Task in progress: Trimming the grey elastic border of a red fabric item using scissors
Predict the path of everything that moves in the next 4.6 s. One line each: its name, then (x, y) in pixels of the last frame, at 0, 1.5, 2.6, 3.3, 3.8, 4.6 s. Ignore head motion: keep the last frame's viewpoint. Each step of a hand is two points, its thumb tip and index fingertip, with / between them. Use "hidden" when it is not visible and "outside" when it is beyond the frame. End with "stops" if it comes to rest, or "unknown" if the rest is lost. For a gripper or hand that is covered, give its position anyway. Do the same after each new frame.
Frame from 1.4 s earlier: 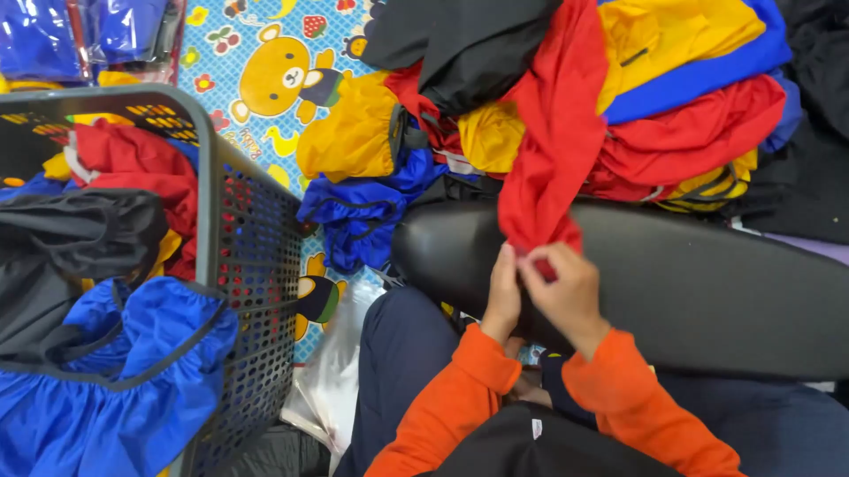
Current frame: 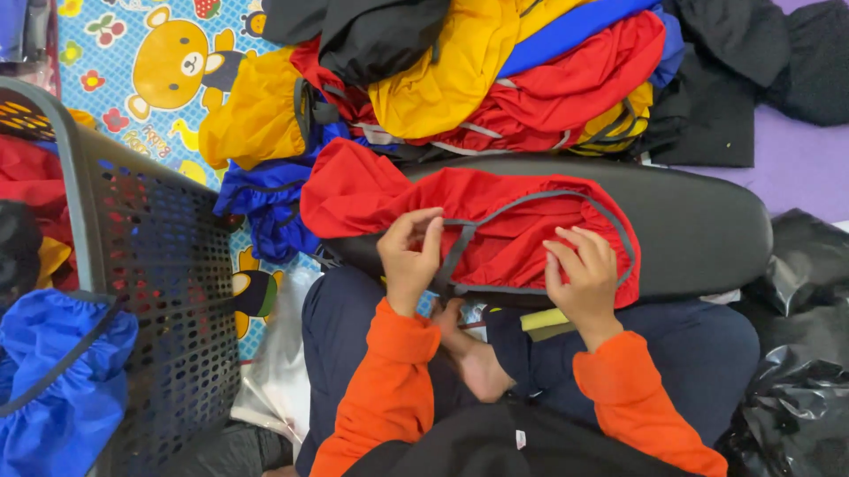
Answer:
red fabric cover with grey elastic border: (478, 228) (551, 210) (537, 210) (555, 206) (543, 205) (541, 212)
yellow sponge: (544, 319) (544, 319) (531, 336) (546, 313) stops
left hand: (441, 221)/(441, 209) (485, 233)/(480, 237) (473, 213)/(464, 199) (469, 199)/(484, 200) (452, 198)/(470, 194) (457, 210)/(471, 208)
right hand: (551, 251)/(544, 243) (729, 302)/(732, 291) (528, 369)/(537, 364) (765, 403)/(759, 378) (675, 367)/(672, 358) (679, 439)/(704, 419)

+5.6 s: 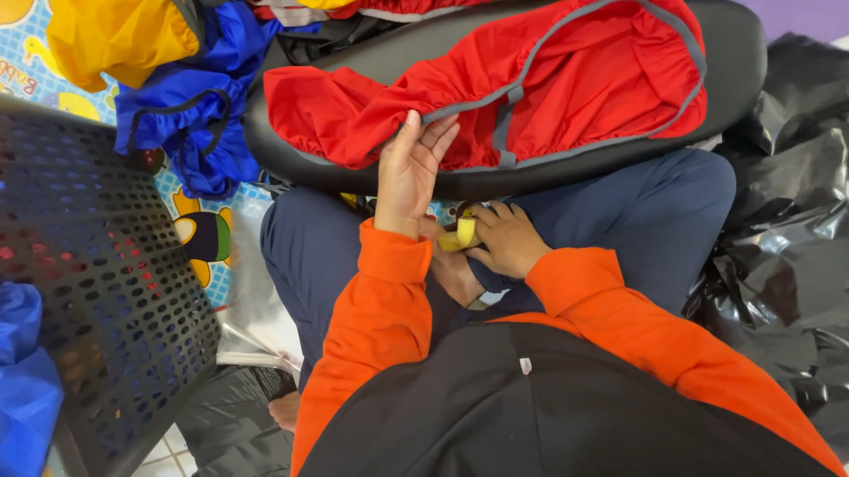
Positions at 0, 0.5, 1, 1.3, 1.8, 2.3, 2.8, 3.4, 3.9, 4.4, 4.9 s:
red fabric cover with grey elastic border: (497, 95) (506, 83) (503, 72) (494, 71) (497, 81) (510, 121) (493, 152) (464, 117) (467, 113) (463, 116) (458, 108)
yellow sponge: (459, 236) (484, 198) (532, 159) (531, 155) (534, 180) (556, 195) (537, 168) (537, 168) (537, 168) (537, 168) (548, 178)
black motorcycle seat: (507, 99) (520, 85) (512, 71) (510, 74) (514, 102) (494, 93) stops
left hand: (409, 115)/(431, 110) (443, 120)/(441, 115) (435, 113)/(428, 110) (425, 120)/(415, 114) (435, 130)/(433, 127) (524, 251)/(526, 221) (507, 277)/(502, 272) (414, 175)/(406, 149) (377, 179)/(373, 153) (475, 150)/(476, 178) (330, 203)/(340, 193)
right hand: (469, 248)/(476, 225) (501, 199)/(503, 207) (527, 158)/(555, 152) (525, 146)/(534, 145) (528, 179)/(539, 174) (539, 215)/(557, 191) (584, 204)/(594, 120) (656, 125)/(661, 132) (725, 129)/(722, 121) (642, 157)/(660, 116) (571, 175)/(571, 155)

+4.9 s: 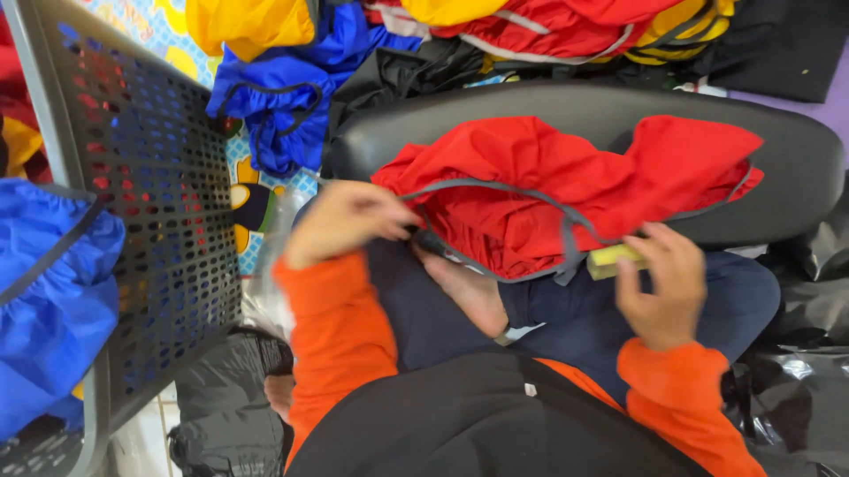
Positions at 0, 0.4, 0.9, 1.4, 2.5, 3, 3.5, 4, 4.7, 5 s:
red fabric cover with grey elastic border: (557, 186) (557, 186) (557, 186) (557, 186) (557, 186) (552, 162) (535, 166) (534, 173) (540, 169) (540, 169)
yellow sponge: (617, 260) (616, 235) (621, 243) stops
black-handled scissors: hidden hidden (253, 167) (531, 239) (557, 202) (533, 191) (529, 206) (542, 198) (529, 220) (526, 221)
left hand: (390, 214)/(400, 208) (293, 173)/(248, 169) (240, 156)/(226, 144) (520, 230)/(530, 220) (491, 204)/(480, 193) (505, 165)/(501, 163) (438, 138)/(467, 135) (456, 148)/(477, 157) (449, 157)/(483, 161) (449, 159)/(484, 166)
right hand: (626, 257)/(632, 239) (571, 212)/(570, 212) (505, 214)/(495, 197) (511, 228)/(521, 217) (544, 195)/(548, 163) (518, 196)/(539, 151) (510, 224)/(512, 194) (549, 212)/(518, 190) (546, 233)/(511, 226) (544, 233)/(507, 228)

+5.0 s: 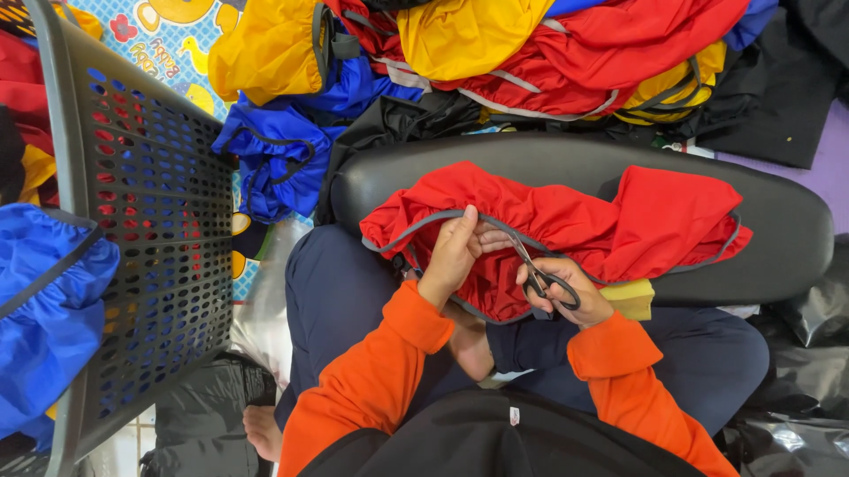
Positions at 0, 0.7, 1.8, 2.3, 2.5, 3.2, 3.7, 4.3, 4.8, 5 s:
black-handled scissors: (537, 272) (536, 270) (545, 273) (548, 261) (551, 257) (543, 263) (530, 277) (533, 278) (529, 281) (527, 284)
left hand: (467, 208)/(500, 217) (503, 237)/(506, 221) (495, 236)/(499, 217) (495, 243)/(494, 234) (490, 259)/(492, 245) (484, 241)/(489, 241) (487, 252)/(493, 255) (491, 257)/(499, 261) (496, 265)/(503, 270) (495, 267)/(502, 272)
right hand: (555, 285)/(519, 278) (554, 279)/(517, 276) (567, 288)/(527, 284) (561, 279)/(528, 269) (563, 273)/(531, 263) (560, 278)/(523, 272) (548, 289)/(514, 289) (548, 289)/(517, 289) (544, 293)/(515, 292) (541, 297)/(514, 293)

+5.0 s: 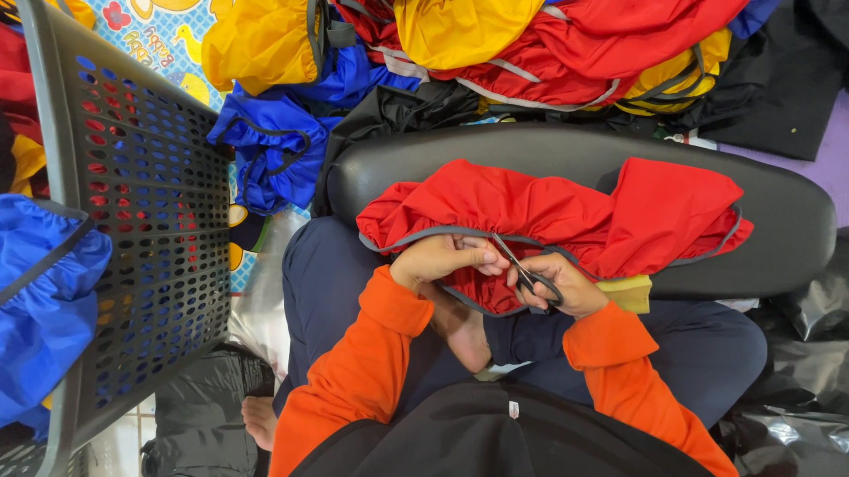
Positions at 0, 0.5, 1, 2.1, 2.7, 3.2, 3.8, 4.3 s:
black-handled scissors: (524, 273) (533, 272) (526, 274) (525, 279) (523, 280) (538, 274) (561, 269) (547, 259)
left hand: (492, 256)/(499, 261) (491, 263)/(496, 265) (486, 259)/(499, 265) (487, 259)/(494, 276) (488, 265)/(493, 281) (487, 268)/(496, 265) (460, 374)/(470, 350) (501, 219)/(503, 218)
right hand: (538, 286)/(511, 282) (554, 284)/(519, 287) (545, 285)/(515, 288) (545, 290)/(514, 295) (540, 294)/(514, 296) (560, 290)/(523, 292) (583, 284)/(542, 279) (564, 272)/(529, 267)

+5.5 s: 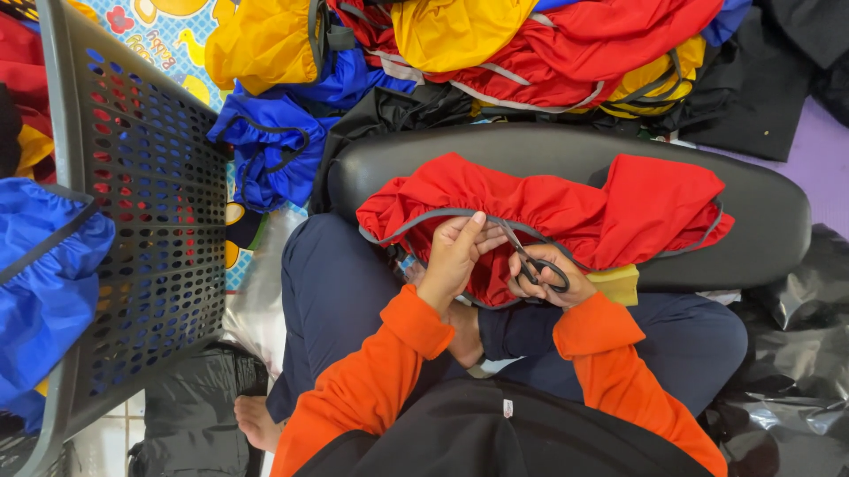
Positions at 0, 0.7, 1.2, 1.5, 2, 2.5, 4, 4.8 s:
red fabric cover with grey elastic border: (544, 215) (543, 217) (543, 218) (545, 219) (563, 216) (569, 218) (658, 252) (636, 237)
black-handled scissors: (528, 260) (528, 261) (528, 261) (527, 270) (530, 243) (608, 248) (717, 336) (737, 325)
left hand: (480, 217)/(492, 217) (481, 219)/(493, 218) (482, 221)/(492, 219) (495, 228)/(493, 216) (508, 224)/(508, 218) (518, 223)/(519, 210) (463, 209)/(498, 201) (607, 272)/(589, 213)
right hand: (548, 271)/(514, 274) (545, 271)/(513, 274) (545, 274)/(515, 275) (537, 291)/(515, 280) (519, 236)/(524, 220) (563, 245)/(587, 230) (716, 280)/(736, 295) (719, 280)/(741, 288)

